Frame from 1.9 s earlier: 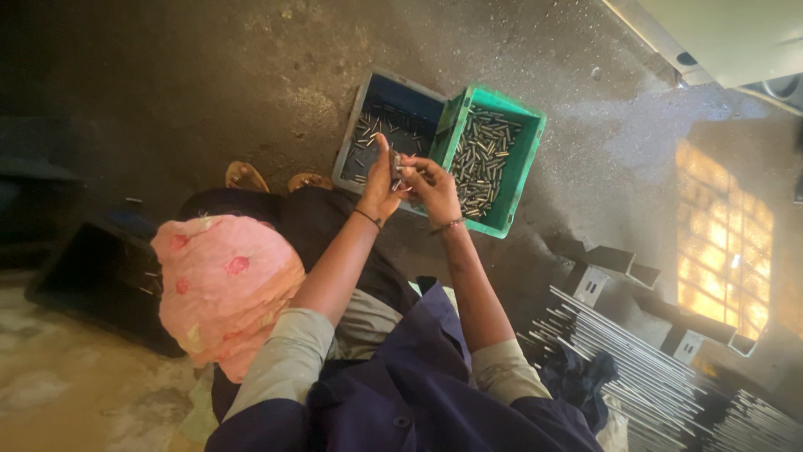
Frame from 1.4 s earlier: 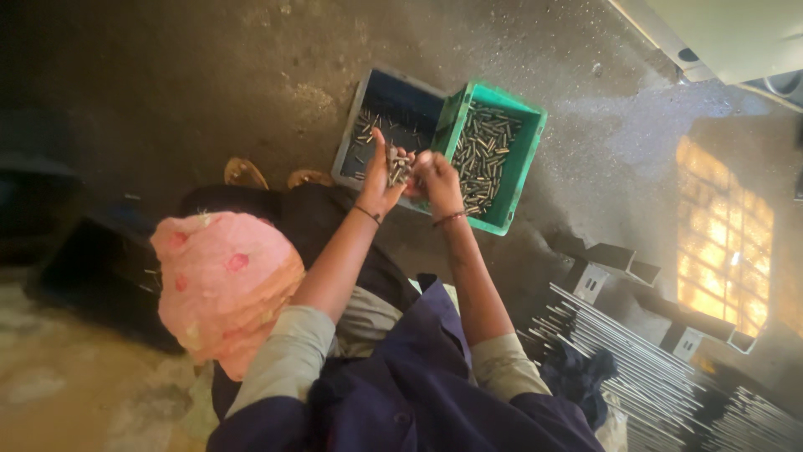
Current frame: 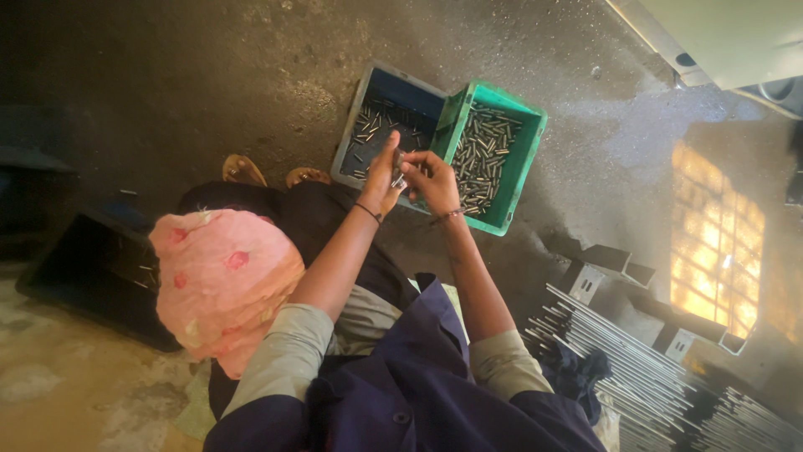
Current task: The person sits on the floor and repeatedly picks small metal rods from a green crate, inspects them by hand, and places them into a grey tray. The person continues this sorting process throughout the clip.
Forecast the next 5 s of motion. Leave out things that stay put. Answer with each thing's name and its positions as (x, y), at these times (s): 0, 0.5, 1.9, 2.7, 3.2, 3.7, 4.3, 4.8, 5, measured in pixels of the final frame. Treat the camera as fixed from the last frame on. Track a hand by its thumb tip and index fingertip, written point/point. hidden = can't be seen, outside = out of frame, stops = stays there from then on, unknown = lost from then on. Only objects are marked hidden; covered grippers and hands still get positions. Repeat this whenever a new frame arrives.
handful of small metal rods: (399, 173) (387, 159) (394, 162) stops
left hand: (390, 135)/(402, 155) (362, 127)/(381, 146) (382, 128)/(412, 142) (370, 125)/(389, 143) (375, 130)/(395, 148) (376, 128)/(397, 149) stops
right hand: (404, 165)/(405, 160) (418, 152)/(418, 144) (399, 169)/(402, 156) (404, 160)/(407, 161) (392, 174)/(400, 154) (406, 160)/(409, 148) (393, 167)/(409, 159) (401, 163)/(406, 156) (406, 163)/(407, 158)

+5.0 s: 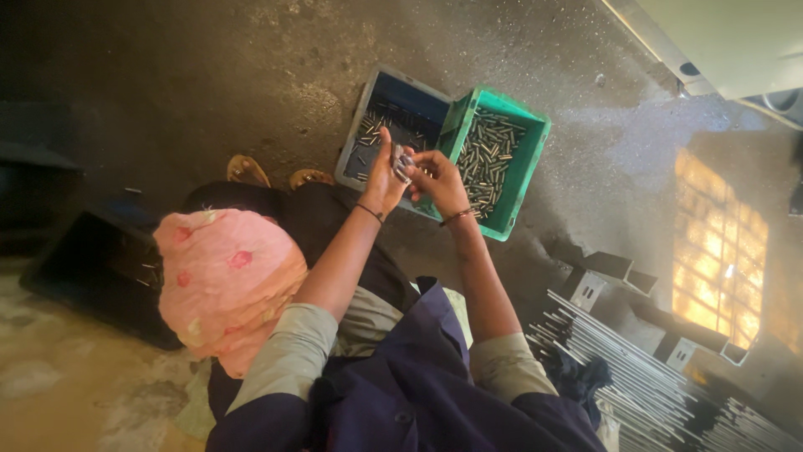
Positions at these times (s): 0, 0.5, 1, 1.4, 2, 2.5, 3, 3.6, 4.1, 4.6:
left hand: (378, 134)/(406, 152) (384, 130)/(403, 151) (365, 128)/(384, 146) (378, 129)/(397, 150) (379, 131)/(396, 153) (381, 129)/(401, 152) (391, 133)/(409, 153) (386, 132)/(403, 154) (381, 134)/(402, 153) (378, 131)/(412, 146)
right hand: (409, 168)/(410, 163) (407, 167)/(404, 158) (428, 157)/(426, 151) (397, 177)/(406, 166) (399, 172)/(398, 162) (399, 181)/(399, 169) (410, 161)/(406, 154) (403, 179)/(412, 170) (413, 163)/(413, 152) (431, 153)/(427, 155)

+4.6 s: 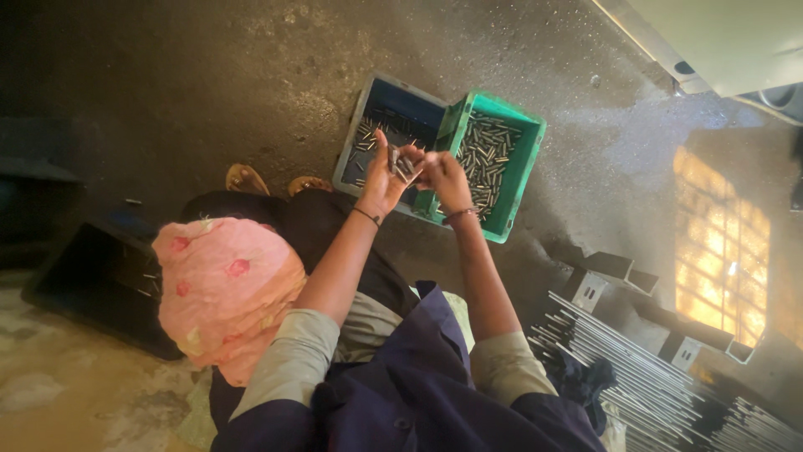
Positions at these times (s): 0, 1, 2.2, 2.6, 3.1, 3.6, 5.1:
right hand: (427, 158)/(424, 160) (440, 156)/(423, 163) (407, 179)/(414, 174) (416, 167)/(407, 166) (422, 166)/(410, 169) (417, 170)/(412, 165) (455, 182)/(473, 169)

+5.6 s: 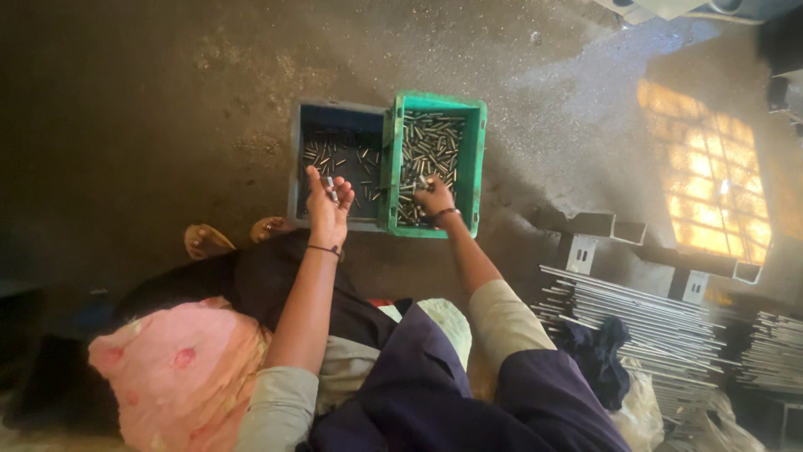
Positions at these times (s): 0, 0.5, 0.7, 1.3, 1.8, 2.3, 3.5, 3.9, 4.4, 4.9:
handful of small metal rods: (331, 190) (339, 193) (352, 182) (352, 212) (349, 222) stops
handful of small metal rods: (425, 186) (449, 182) (430, 184) hidden hidden hidden hidden hidden hidden hidden
left hand: (308, 171)/(326, 187) (317, 172)/(336, 187) (328, 178)/(350, 181) (334, 186)/(349, 190) (334, 191)/(354, 200) (332, 190)/(353, 199) (338, 190)/(360, 201) (339, 191)/(362, 201) (340, 190)/(364, 197) (333, 187)/(354, 199)
right hand: (415, 194)/(420, 182) (461, 159)/(454, 161) (450, 168)/(442, 171) (384, 203)/(370, 197) (382, 195)/(374, 187) (375, 196)/(372, 182) (371, 203)/(370, 195) (370, 204)/(367, 194) (369, 202)/(368, 195) (356, 223)/(359, 214)

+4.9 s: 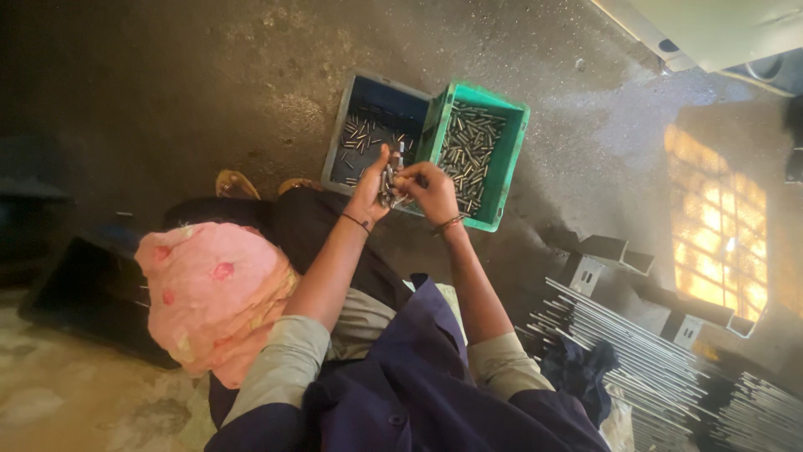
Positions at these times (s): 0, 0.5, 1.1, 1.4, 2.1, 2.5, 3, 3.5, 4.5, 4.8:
left hand: (382, 147)/(399, 163) (388, 147)/(403, 163) (395, 152)/(413, 167) (380, 145)/(395, 161) (383, 146)/(399, 160) (388, 149)/(406, 167) (375, 142)/(391, 153) (392, 150)/(415, 161) (367, 143)/(384, 156) (382, 143)/(404, 159)
right hand: (399, 183)/(403, 176) (420, 164)/(416, 158) (421, 164)/(419, 163) (425, 161)/(415, 166) (422, 163)/(412, 159) (426, 158)/(415, 159) (387, 182)/(389, 175) (416, 164)/(411, 160) (411, 168)/(407, 155) (405, 164)/(402, 157)

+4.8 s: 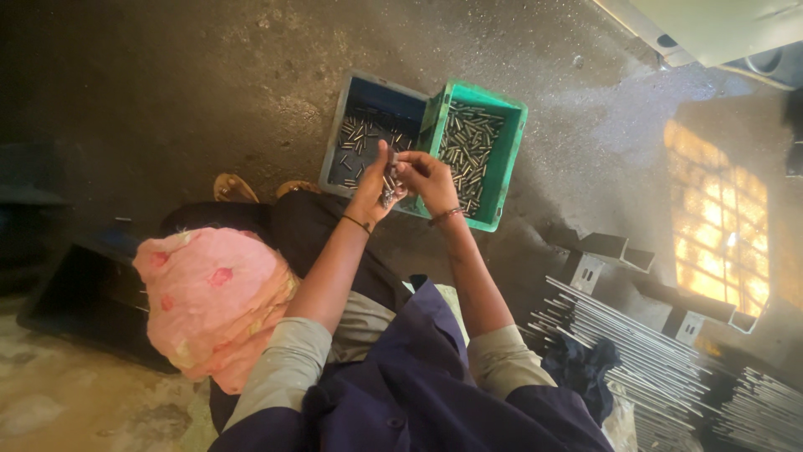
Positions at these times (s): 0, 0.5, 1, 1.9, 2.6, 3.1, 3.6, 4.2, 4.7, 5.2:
handful of small metal rods: (390, 181) (383, 171) (391, 177) (387, 175) (390, 178) (381, 168) (388, 173) (392, 174) (380, 166) (384, 170)
left hand: (379, 144)/(401, 161) (364, 141)/(383, 154) (378, 146)/(401, 158) (375, 145)/(393, 166) (382, 144)/(398, 161) (362, 142)/(381, 159) (373, 142)/(391, 158) (383, 145)/(398, 159) (359, 137)/(384, 152) (367, 141)/(388, 155)
right hand: (402, 166)/(399, 159) (398, 183)/(406, 169) (409, 162)/(403, 157) (395, 181)/(396, 175) (402, 167)/(399, 160) (384, 193)/(389, 187) (402, 169)/(399, 160) (403, 165)/(402, 162) (398, 163)/(405, 154) (424, 160)/(416, 153)

